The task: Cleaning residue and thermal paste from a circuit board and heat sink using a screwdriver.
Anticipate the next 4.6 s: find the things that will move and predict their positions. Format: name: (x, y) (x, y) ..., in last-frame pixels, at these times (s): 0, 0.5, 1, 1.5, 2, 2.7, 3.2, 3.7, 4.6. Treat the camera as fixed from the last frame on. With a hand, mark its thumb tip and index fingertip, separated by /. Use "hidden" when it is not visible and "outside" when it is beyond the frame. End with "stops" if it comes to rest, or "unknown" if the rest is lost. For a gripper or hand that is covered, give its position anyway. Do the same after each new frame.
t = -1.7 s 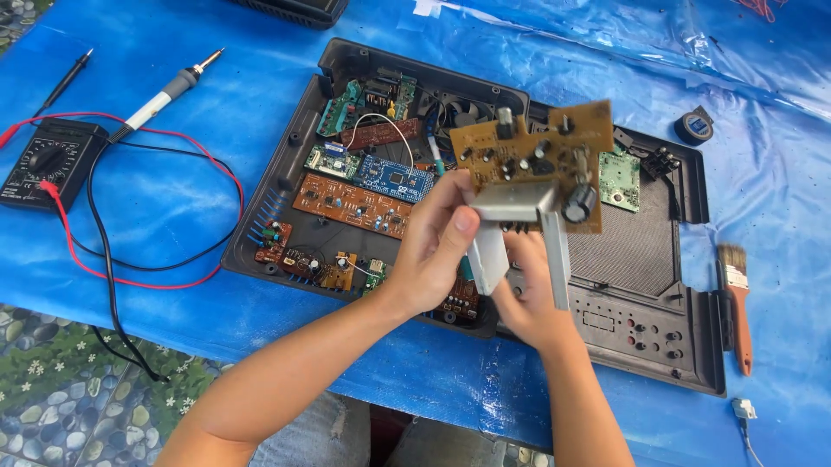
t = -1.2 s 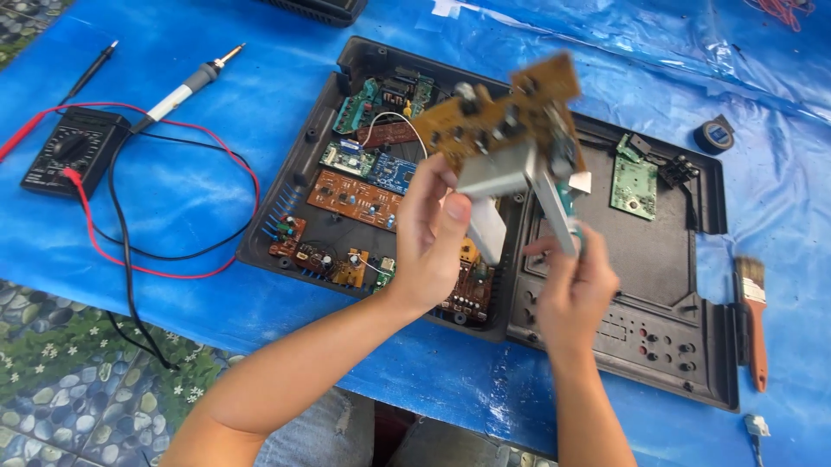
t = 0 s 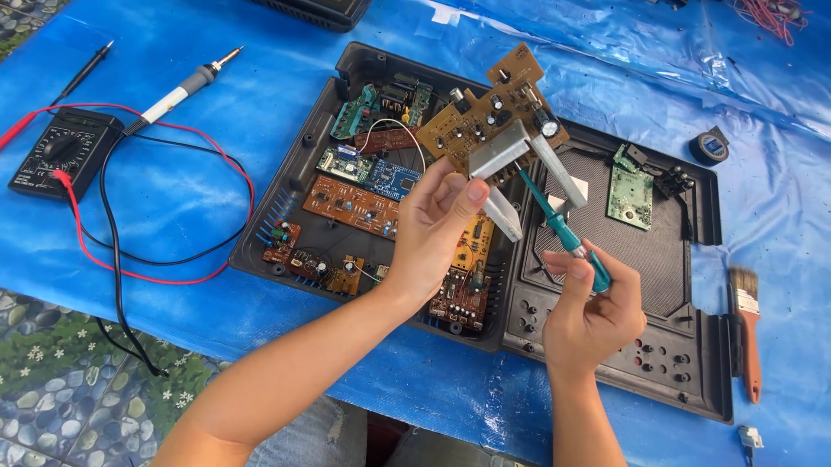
teal screwdriver: (565, 231) (586, 239) (578, 236) (571, 238) (571, 236) (563, 234) (565, 234) (565, 232) (565, 226)
left hand: (483, 188)/(477, 158) (484, 189)/(477, 153) (489, 197)/(475, 150) (477, 186)/(474, 145) (482, 191)/(474, 151) (473, 181)/(479, 161) (483, 187)/(475, 148) (489, 191)/(476, 147) (489, 194)/(492, 178)
right hand: (580, 258)/(582, 244) (616, 265)/(611, 258) (607, 264)/(604, 259) (602, 265)/(591, 268) (599, 260)/(590, 266) (592, 257)/(576, 269) (600, 258)/(576, 275) (596, 253)/(565, 268) (595, 244)/(567, 261)

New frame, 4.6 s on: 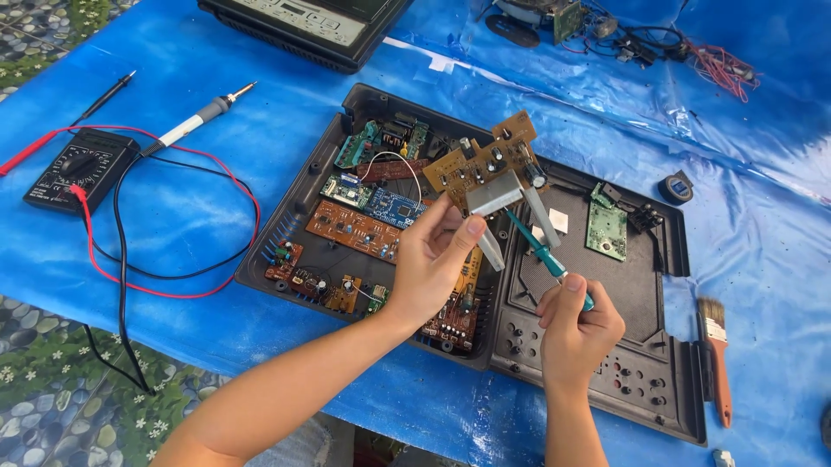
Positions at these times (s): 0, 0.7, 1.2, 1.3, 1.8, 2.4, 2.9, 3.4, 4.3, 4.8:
brown circuit board with metal heat sink: (490, 180) (490, 181) (498, 185) (501, 184) (507, 194) (505, 190) (506, 190) (503, 187) stops
teal screwdriver: (548, 259) (541, 260) (554, 266) (556, 268) (555, 281) (554, 280) (553, 280) (552, 280) (552, 283) (545, 284)
left hand: (481, 228)/(483, 214) (479, 219)/(472, 239) (491, 226)/(494, 220) (493, 228)/(495, 218) (496, 233)/(495, 235) (494, 231)/(491, 235) (493, 233)/(487, 238) (490, 230)/(484, 237) (491, 237)/(486, 242) (488, 235)/(481, 244)
right hand: (575, 276)/(551, 292) (557, 280)/(568, 292) (571, 279)/(564, 297) (571, 284)/(562, 300) (567, 288)/(540, 289) (564, 287)/(557, 271) (561, 286)/(547, 284) (562, 288)/(548, 287) (560, 288)/(543, 285) (546, 291)/(534, 287)

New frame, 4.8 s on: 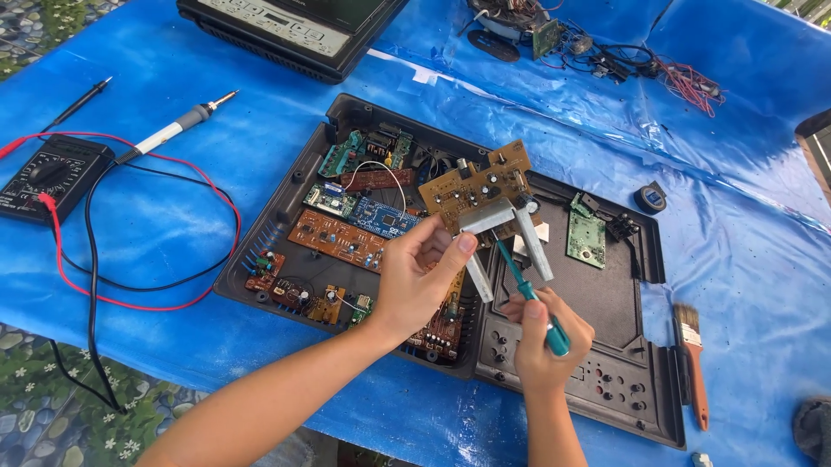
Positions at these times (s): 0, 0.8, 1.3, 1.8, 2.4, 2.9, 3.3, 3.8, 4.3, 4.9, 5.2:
left hand: (473, 245)/(466, 254) (481, 252)/(472, 245) (469, 238)/(471, 241) (468, 241)/(466, 251) (467, 240)/(468, 247) (473, 244)/(474, 235) (476, 245)/(475, 230) (473, 246)/(470, 229) (468, 241)/(467, 235) (460, 235)/(458, 235) (471, 246)/(472, 231)
right hand: (530, 299)/(518, 295) (548, 284)/(537, 289) (538, 283)/(541, 292) (539, 284)/(536, 293) (542, 283)/(541, 293) (539, 283)/(539, 296) (540, 284)/(540, 294) (539, 284)/(540, 293) stops

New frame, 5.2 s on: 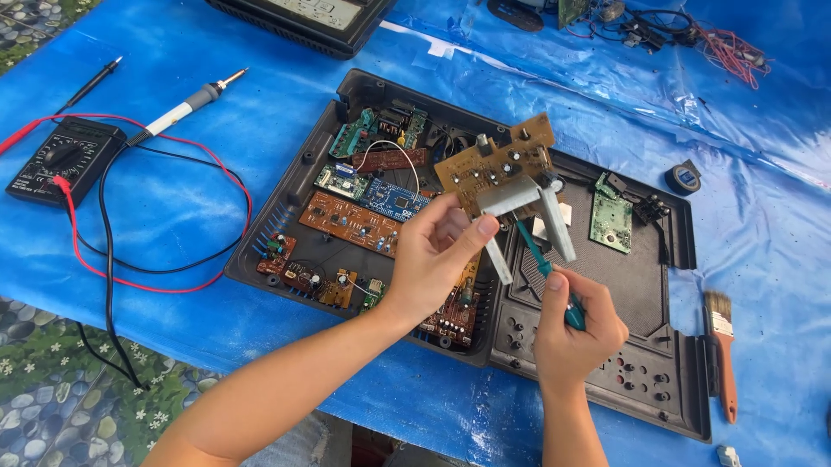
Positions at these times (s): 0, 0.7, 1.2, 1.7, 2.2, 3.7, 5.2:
brown circuit board with metal heat sink: (503, 180) (511, 186) (485, 164) (511, 189) (482, 169) (503, 189) (496, 183)
left hand: (492, 228)/(493, 212) (500, 242)/(498, 206) (477, 220)/(477, 198) (501, 249)/(494, 208) (483, 232)/(468, 193) (493, 243)/(488, 209) (484, 232)/(481, 210)

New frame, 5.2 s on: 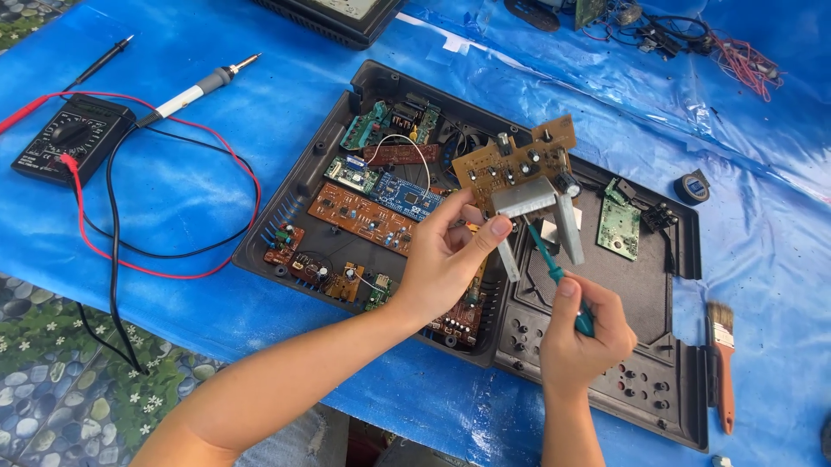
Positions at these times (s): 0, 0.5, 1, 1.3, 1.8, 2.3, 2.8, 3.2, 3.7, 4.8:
brown circuit board with metal heat sink: (518, 179) (525, 184) (531, 191) (518, 175) (515, 174) (537, 196) (550, 232) (548, 232) (547, 228) (540, 231)
teal screwdriver: (556, 274) (560, 272) (554, 277) (571, 281) (609, 278) (619, 272) (659, 289) (647, 285) (650, 283) (622, 273)
left hand: (504, 228)/(500, 207) (511, 232)/(507, 207) (515, 236)/(510, 218) (503, 223)/(504, 201) (502, 224)/(497, 195) (514, 233)/(505, 193) (524, 247)/(518, 216) (527, 253)/(520, 217) (527, 257)/(519, 210) (514, 236)/(513, 206)
right hand: (566, 278)/(570, 283) (573, 280)/(575, 282) (567, 284)/(568, 285) (595, 291)/(600, 295) (631, 305)/(639, 303) (643, 297)/(658, 299) (723, 316)/(691, 305) (697, 304)/(679, 293) (710, 301)/(697, 296) (670, 282)/(669, 286)

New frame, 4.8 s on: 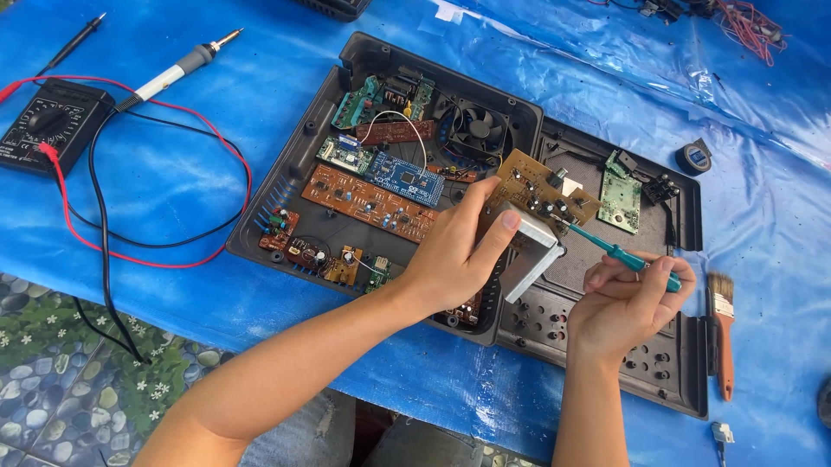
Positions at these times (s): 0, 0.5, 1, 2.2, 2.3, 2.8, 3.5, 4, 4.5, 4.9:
brown circuit board with metal heat sink: (539, 211) (540, 212) (540, 213) (544, 207) (550, 209) (556, 214) (537, 198) (557, 239) (561, 248) (557, 250)
teal screwdriver: (619, 253) (619, 254) (620, 255) (635, 259) (635, 259) (636, 259) (677, 264) (618, 302) stops
left hand: (511, 218)/(510, 186) (510, 217)/(508, 190) (509, 215)/(511, 192) (513, 230)/(503, 183) (515, 235)/(510, 186) (514, 237)/(518, 188) (479, 189)/(503, 192) (487, 202)/(523, 205) (499, 219)/(535, 212) (506, 241)/(531, 206)
right hand: (669, 261)/(667, 265) (673, 262)/(666, 268) (673, 262)/(668, 269) (695, 276)/(686, 274) (689, 268)/(679, 269) (689, 263)/(671, 262) (730, 295)/(722, 287) (601, 291)/(623, 257) (598, 291)/(590, 274) (600, 281)/(587, 268)

